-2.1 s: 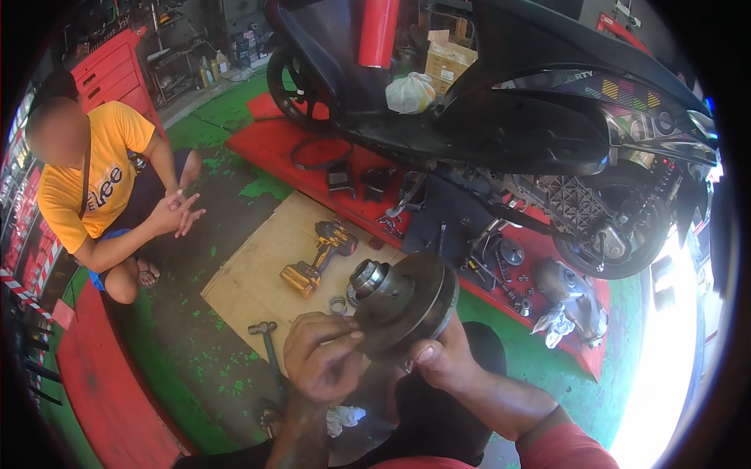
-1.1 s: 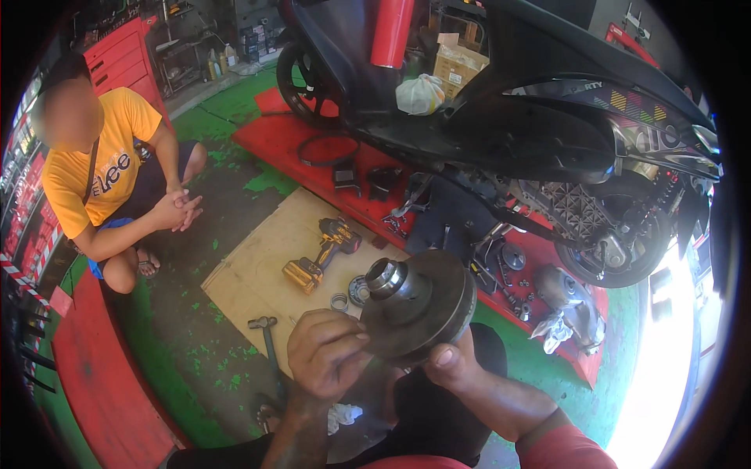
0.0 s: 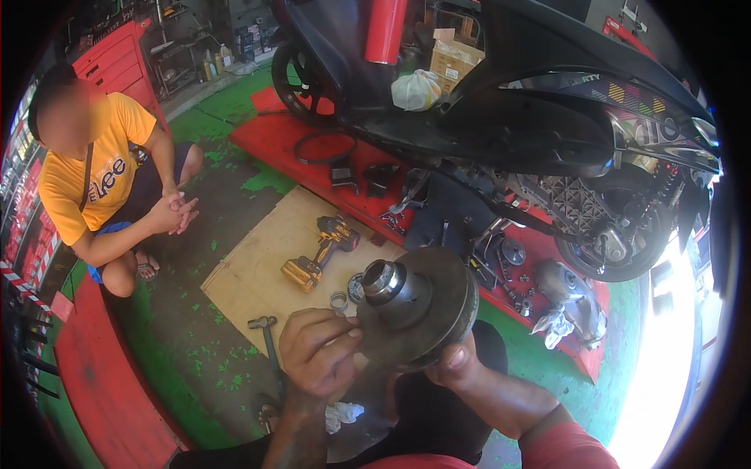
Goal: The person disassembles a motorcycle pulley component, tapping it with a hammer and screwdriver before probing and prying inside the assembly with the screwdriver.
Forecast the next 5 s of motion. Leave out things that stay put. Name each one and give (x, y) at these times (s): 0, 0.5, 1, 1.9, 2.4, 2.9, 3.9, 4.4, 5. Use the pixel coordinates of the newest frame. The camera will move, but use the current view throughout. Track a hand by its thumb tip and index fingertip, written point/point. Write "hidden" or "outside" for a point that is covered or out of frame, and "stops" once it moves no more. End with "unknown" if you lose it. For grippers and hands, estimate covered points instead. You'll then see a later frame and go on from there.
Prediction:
left hand: (357, 339)/(360, 332) (355, 333)/(358, 329) (360, 329)/(360, 324) (378, 350)/(369, 327) (381, 348)/(382, 333) (377, 343)/(381, 334) (371, 339)/(367, 325) (369, 340)/(366, 331) (371, 339)/(368, 331)
right hand: (434, 362)/(420, 264) (425, 361)/(416, 263) (424, 347)/(415, 263) (414, 352)/(432, 247) (469, 336)/(408, 273) (481, 304)/(404, 264) (468, 316)/(399, 269) (461, 319)/(398, 271) (458, 312)/(395, 278)

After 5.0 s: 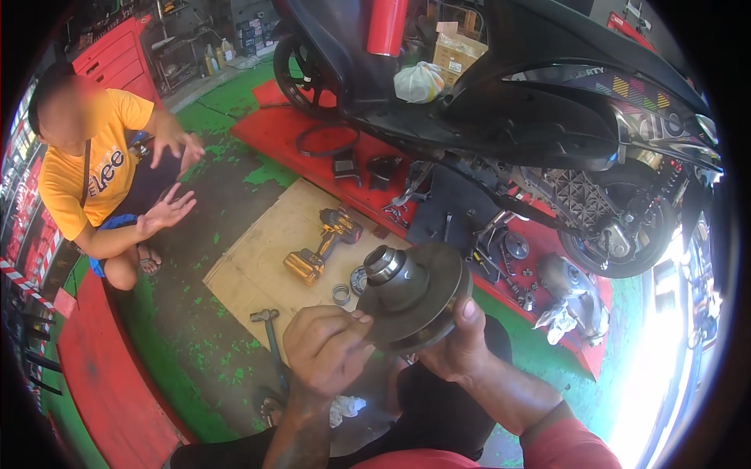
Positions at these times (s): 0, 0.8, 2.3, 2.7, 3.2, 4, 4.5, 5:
round metal pulley assembly: (413, 293) (424, 289) (409, 301) (407, 301) (423, 300) (428, 290) (421, 289) (435, 294)
left hand: (372, 331)/(369, 323) (382, 327)/(381, 308) (361, 322)/(361, 313) (361, 330)/(364, 320) (382, 337)/(389, 329) (393, 332)/(384, 312) (388, 336)/(380, 313) (385, 324)/(387, 306)
right hand: (461, 304)/(397, 269) (491, 279)/(427, 257) (444, 347)/(402, 266) (444, 340)/(432, 242) (448, 357)/(421, 265) (491, 311)/(414, 254) (489, 287)/(414, 250) (500, 282)/(426, 258)

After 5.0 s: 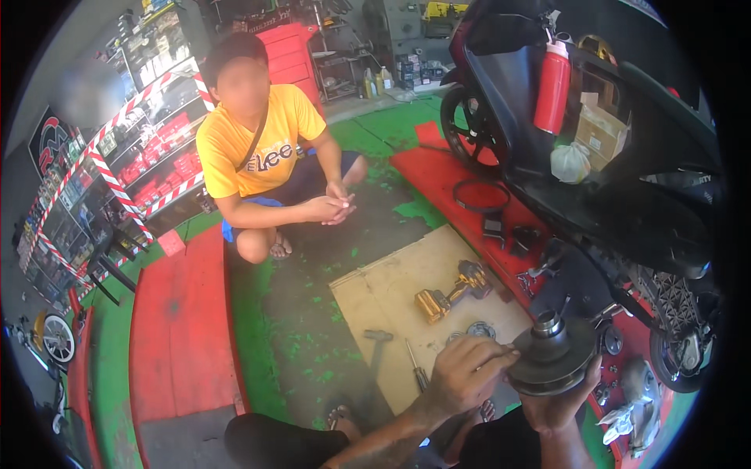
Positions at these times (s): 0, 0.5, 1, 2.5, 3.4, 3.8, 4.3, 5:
round metal pulley assembly: (552, 353) (551, 353) (537, 347) (542, 351) (556, 354) (486, 340) (442, 373) (453, 378)
left hand: (507, 367)/(516, 352) (504, 366)/(514, 356) (491, 365)/(504, 351) (501, 368)/(505, 362) (486, 345)/(494, 325) (457, 325)/(475, 317) (427, 370)/(426, 366) (467, 356)/(468, 342)
right hand: (599, 356)/(554, 323) (602, 357)/(556, 323) (577, 364)/(533, 320) (595, 352)/(545, 318) (575, 389)/(561, 326) (498, 385)/(557, 306) (576, 362)/(577, 355) (498, 357)/(479, 360)

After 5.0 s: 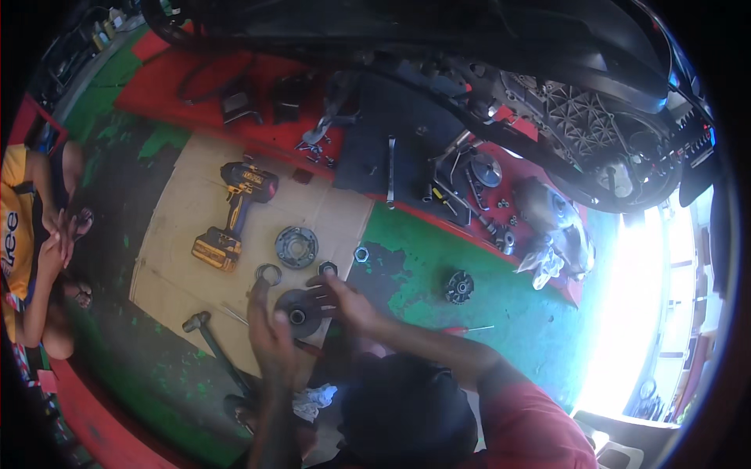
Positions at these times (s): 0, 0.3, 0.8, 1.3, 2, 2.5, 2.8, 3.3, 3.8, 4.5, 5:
ball-peen hammer with green handle: (215, 346) (215, 346) (215, 346) (211, 341) (187, 323) (249, 312) (261, 319) (260, 327) (242, 348) (261, 339) (311, 377)
large black-handled flathead screwdriver: (238, 315) (238, 315) (238, 315) (238, 315) (268, 302) (290, 286) (302, 296) (299, 303) (303, 298) (309, 291) (308, 316)
left hand: (281, 313)/(272, 288) (305, 315)/(295, 281) (243, 338)/(240, 342) (238, 360)/(218, 349) (207, 353)/(206, 347) (251, 359)/(243, 337) (261, 375)/(248, 340) (264, 384)/(249, 348) (253, 412)/(231, 374) (265, 397)/(246, 362) (299, 416)/(276, 378)
right hand: (327, 276)/(307, 287) (306, 313)/(288, 291) (324, 347)/(316, 337) (300, 370)/(281, 367) (264, 324)/(250, 302) (291, 307)/(280, 284) (294, 312)/(281, 294) (292, 314)/(282, 299) (290, 321)/(277, 314) (306, 310)/(302, 291) (308, 324)/(305, 305)

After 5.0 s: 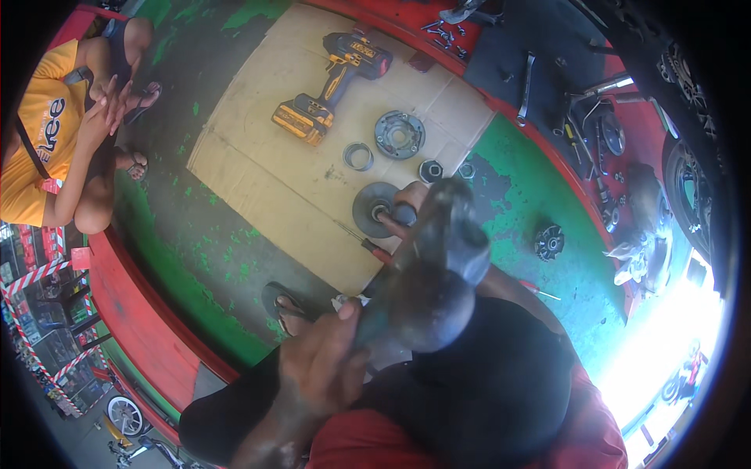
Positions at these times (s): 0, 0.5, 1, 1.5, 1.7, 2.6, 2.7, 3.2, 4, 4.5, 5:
ball-peen hammer with green handle: (405, 299) (373, 247) (368, 237) (356, 228) (302, 219) (297, 207) stops
large black-handled flathead screwdriver: (402, 215) (412, 188) (409, 182) (406, 176) (404, 174) (333, 213) (309, 218) (322, 222) (348, 249) stops
left hand: (361, 340)/(355, 286) (340, 323)/(334, 272) (339, 314)/(334, 262) (330, 302)/(323, 255) (306, 290)/(290, 251) (339, 216)/(328, 182) (283, 207)/(273, 192) (297, 228)/(290, 224) (345, 266)/(333, 255) (349, 265)/(336, 266) (348, 265)/(340, 268)
right hand: (401, 224)/(405, 201) (404, 210)/(401, 181) (395, 214)/(380, 191) (388, 211)/(379, 185) (399, 202)/(394, 167) (364, 231)/(347, 188) (390, 285)/(392, 254) (408, 311)/(395, 285) (392, 242)/(396, 179) stops

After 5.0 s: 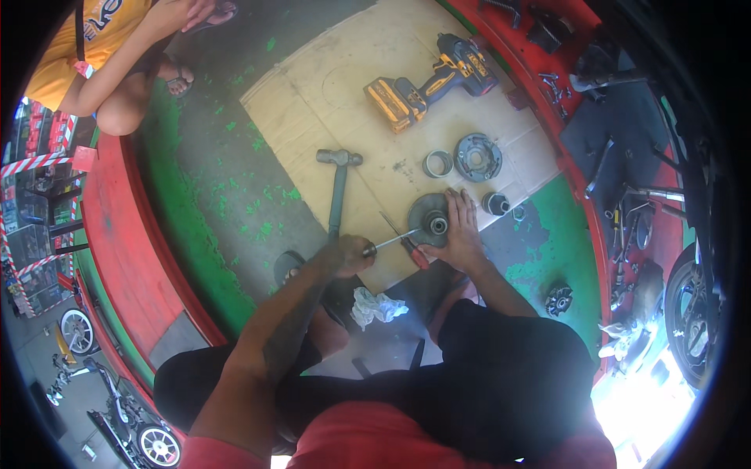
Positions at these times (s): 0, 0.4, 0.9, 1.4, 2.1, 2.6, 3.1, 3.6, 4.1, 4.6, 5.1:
large black-handled flathead screwdriver: (381, 245) (387, 245) (389, 251) (388, 242) (393, 252) (372, 227) (380, 189) outside outside outside outside
left hand: (373, 259)/(362, 259) (378, 255)/(366, 252) (379, 265)/(371, 266) (378, 255)/(369, 247) (382, 267)/(375, 268) (367, 248)/(357, 246) (399, 220)/(400, 210) unknown

